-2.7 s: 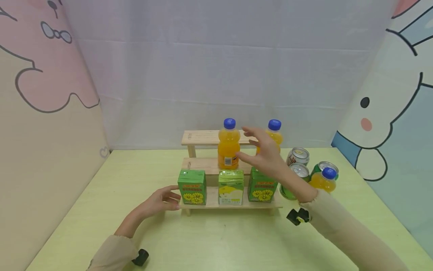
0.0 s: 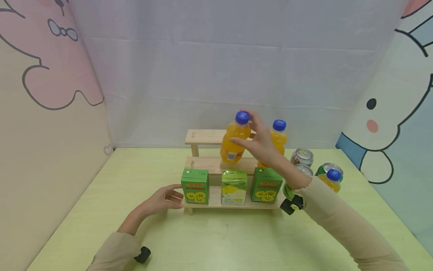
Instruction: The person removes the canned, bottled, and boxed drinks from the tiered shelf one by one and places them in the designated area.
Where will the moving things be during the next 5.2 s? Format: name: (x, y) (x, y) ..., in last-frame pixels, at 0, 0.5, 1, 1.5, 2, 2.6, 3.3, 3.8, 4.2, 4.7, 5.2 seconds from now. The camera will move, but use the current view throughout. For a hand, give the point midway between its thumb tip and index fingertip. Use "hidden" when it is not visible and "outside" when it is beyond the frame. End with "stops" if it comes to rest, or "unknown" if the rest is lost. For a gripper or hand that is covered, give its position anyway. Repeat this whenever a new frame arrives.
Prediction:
orange soda bottle with blue cap: (235, 140) (242, 138) (249, 140) (257, 144) (269, 148) (285, 152) (298, 155) (311, 156) (321, 161) (325, 172) (321, 184)
right hand: (234, 125) (243, 126) (252, 128) (262, 131) (274, 134) (295, 136) (308, 138) (322, 138) (333, 143) (335, 154) (330, 166)

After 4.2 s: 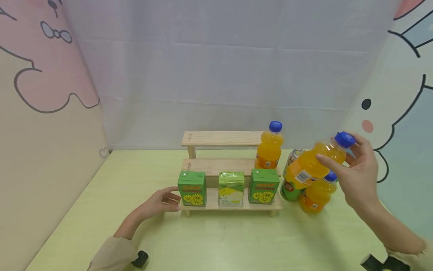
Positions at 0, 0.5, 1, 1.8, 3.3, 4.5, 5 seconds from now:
orange soda bottle with blue cap: (317, 162) (321, 173) (318, 184) (307, 192) (297, 201) stops
right hand: (329, 143) (331, 155) (326, 166) (311, 177) (300, 188) (297, 185) (296, 173)

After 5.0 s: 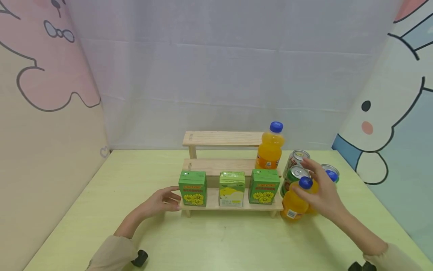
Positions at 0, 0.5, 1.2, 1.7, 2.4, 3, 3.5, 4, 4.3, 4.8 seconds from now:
orange soda bottle with blue cap: (271, 148) (271, 148) (271, 148) (271, 148) (270, 148) (271, 148) (274, 144) (284, 140) (292, 139) (308, 133)
right hand: (296, 173) (292, 155) (277, 135) (269, 133) (266, 135) (267, 135) (271, 129) (283, 124) (291, 121) (311, 116)

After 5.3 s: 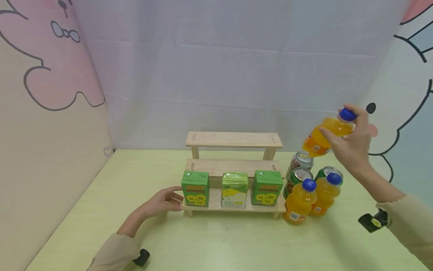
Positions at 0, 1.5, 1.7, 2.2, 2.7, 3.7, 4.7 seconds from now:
orange soda bottle with blue cap: (328, 134) (365, 155) (369, 160) (374, 171) (374, 185) (360, 201) (351, 201)
right hand: (331, 117) (371, 134) (376, 140) (382, 150) (382, 165) (365, 182) (355, 183)

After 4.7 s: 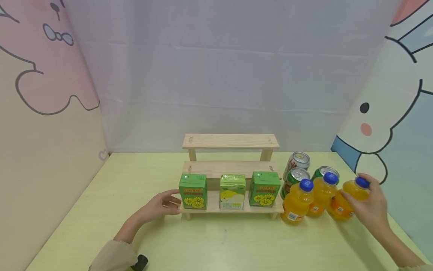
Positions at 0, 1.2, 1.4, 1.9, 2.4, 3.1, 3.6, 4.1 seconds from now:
right hand: (351, 182) (352, 174) (351, 170) (327, 165) (291, 166) (246, 169) (216, 176) (201, 179)

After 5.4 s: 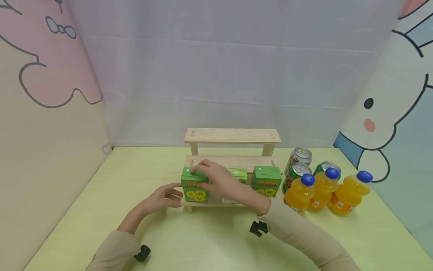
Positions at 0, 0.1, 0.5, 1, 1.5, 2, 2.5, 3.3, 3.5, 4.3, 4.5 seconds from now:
green chrysanthemum tea carton: (195, 185) (195, 185) (196, 184) (197, 182) (196, 186) (197, 192) (198, 201) (197, 214) (197, 217) stops
right hand: (192, 181) (192, 181) (192, 180) (193, 179) (192, 181) (194, 188) (194, 197) (193, 211) (193, 213) (196, 215) (196, 215)

